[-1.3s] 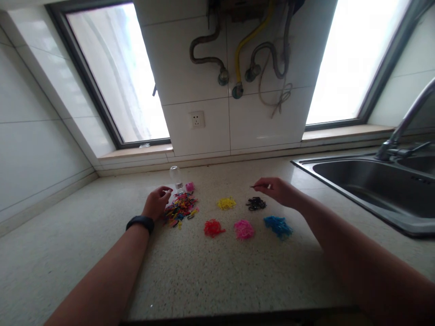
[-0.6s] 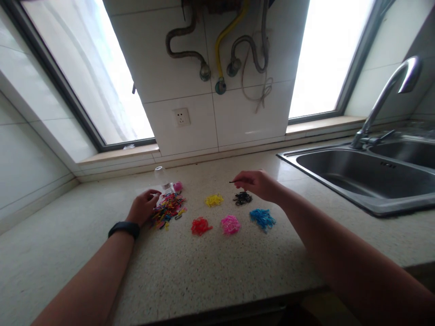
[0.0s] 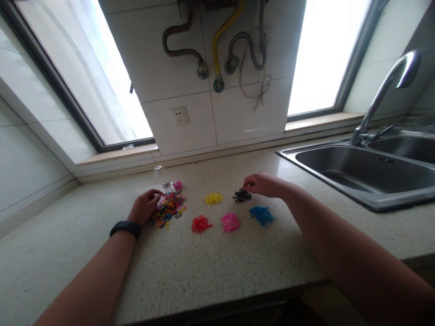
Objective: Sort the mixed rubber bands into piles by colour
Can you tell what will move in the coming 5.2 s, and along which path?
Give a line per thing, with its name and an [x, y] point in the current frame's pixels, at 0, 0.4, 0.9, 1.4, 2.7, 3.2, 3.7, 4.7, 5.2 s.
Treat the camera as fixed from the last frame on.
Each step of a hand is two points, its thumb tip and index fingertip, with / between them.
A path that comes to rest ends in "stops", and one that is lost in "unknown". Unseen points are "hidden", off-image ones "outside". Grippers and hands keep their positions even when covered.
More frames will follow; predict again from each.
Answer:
pink rubber band: hidden hidden hidden hidden [160, 193] [160, 193] [159, 191] [216, 204] [218, 209]
left hand: [163, 195]/[163, 195] [165, 197]/[166, 197] [167, 198]/[168, 196] [167, 198]/[166, 196] [160, 194]/[158, 196] [160, 194]/[156, 196] [159, 193]/[158, 196] [213, 206]/[211, 208] [214, 213]/[213, 213]
right hand: [245, 189]/[245, 190] [245, 192]/[250, 193] [245, 187]/[251, 190] [245, 187]/[251, 190] [239, 177]/[241, 184] [238, 178]/[241, 184] [238, 176]/[241, 183] [225, 196]/[224, 196] [220, 208]/[221, 208]

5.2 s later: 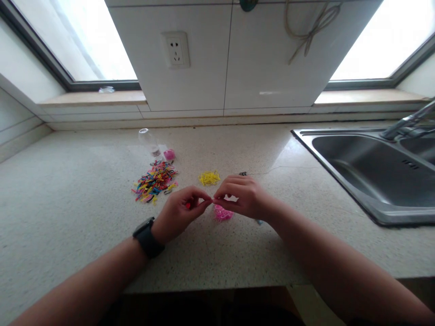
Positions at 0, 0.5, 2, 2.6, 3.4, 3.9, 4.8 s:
left hand: [209, 204]/[207, 201] [208, 204]/[209, 203] [210, 218]/[212, 218] [195, 198]/[197, 196] [170, 174]/[168, 169] [165, 173]/[164, 172] [170, 170]/[169, 170]
right hand: [216, 204]/[218, 202] [218, 202]/[218, 199] [227, 204]/[228, 204] [243, 166]/[244, 173] [249, 154]/[248, 161] stops

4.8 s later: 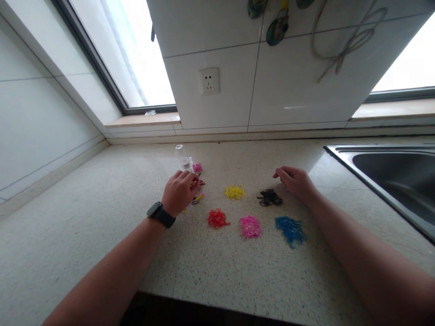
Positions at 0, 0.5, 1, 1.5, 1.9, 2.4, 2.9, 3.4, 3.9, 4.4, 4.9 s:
black rubber band: [200, 181] [224, 195] [237, 210] [237, 209] [256, 189] [274, 191] hidden hidden hidden hidden hidden
left hand: [199, 182]/[198, 183] [219, 194]/[218, 198] [232, 211]/[231, 212] [233, 213]/[232, 212] [227, 210]/[229, 210] [224, 209]/[226, 210] [223, 208]/[226, 209] [193, 181]/[196, 180] [176, 175]/[178, 173] [179, 178]/[181, 177] [182, 180]/[184, 179]
right hand: [277, 171]/[274, 178] [267, 181]/[265, 185] [244, 214]/[243, 208] [245, 214]/[242, 213] [264, 193]/[261, 192] [279, 190]/[278, 192] [287, 172]/[283, 182] stops

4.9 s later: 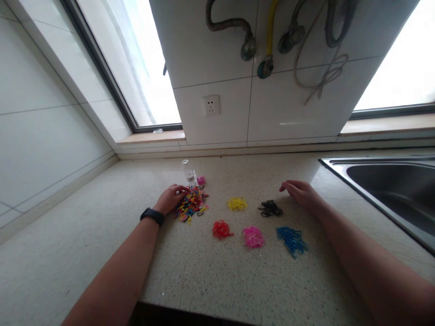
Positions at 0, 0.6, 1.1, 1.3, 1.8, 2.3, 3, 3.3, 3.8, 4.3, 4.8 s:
red rubber band: hidden hidden [192, 190] [198, 189] [239, 222] [241, 225] stops
left hand: [187, 193]/[189, 191] [187, 192]/[187, 193] [192, 191]/[191, 192] [197, 192]/[196, 193] [231, 225]/[232, 223] [235, 228]/[236, 225] stops
right hand: [283, 183]/[281, 191] [282, 183]/[280, 190] [281, 184]/[280, 191] [281, 184]/[279, 191] [267, 203]/[264, 203] [248, 228]/[246, 227] [246, 231]/[245, 226] [246, 229]/[247, 227] [245, 230]/[244, 229] stops

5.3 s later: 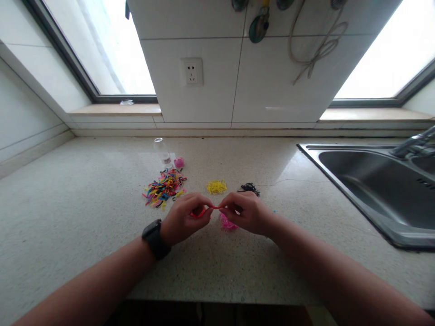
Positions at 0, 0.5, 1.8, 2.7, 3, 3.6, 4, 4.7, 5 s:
pink rubber band: hidden hidden hidden hidden hidden [184, 181] [199, 184] [238, 190] [239, 193]
left hand: [210, 211]/[213, 209] [211, 211]/[213, 209] [190, 202]/[192, 205] [147, 164]/[153, 166] stops
right hand: [222, 212]/[221, 211] [223, 212]/[222, 211] [233, 197]/[232, 199] [229, 198]/[226, 195] [209, 193]/[208, 191] [186, 189]/[190, 187] [193, 186]/[195, 185] [241, 193]/[242, 196] [243, 195]/[243, 198]

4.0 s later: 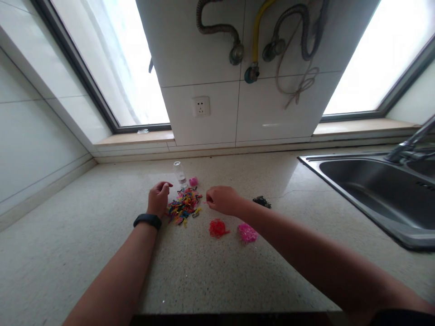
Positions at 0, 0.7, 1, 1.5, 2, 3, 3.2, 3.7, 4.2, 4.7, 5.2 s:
pink rubber band: [216, 200] [254, 203] [255, 206] [254, 225] hidden hidden hidden hidden hidden hidden hidden
yellow rubber band: hidden hidden hidden hidden hidden [200, 210] [200, 210] [200, 210] [200, 211] [212, 211] [240, 216]
left hand: [168, 185]/[172, 187] [169, 186]/[172, 188] [169, 186]/[171, 187] [169, 186]/[172, 188] [170, 186]/[173, 188] [196, 210]/[194, 211] [196, 211]/[193, 212] [199, 212]/[194, 214] [196, 210]/[193, 212] [211, 208]/[209, 208] [239, 219]/[236, 222]
right hand: [210, 203]/[211, 202] [257, 206]/[257, 209] [258, 207]/[258, 210] [259, 226]/[257, 226] [257, 219]/[255, 221] [262, 199]/[258, 199] [260, 199]/[257, 199] [259, 199]/[256, 199] [258, 199]/[255, 199] [256, 203]/[251, 202] [246, 216]/[242, 215]

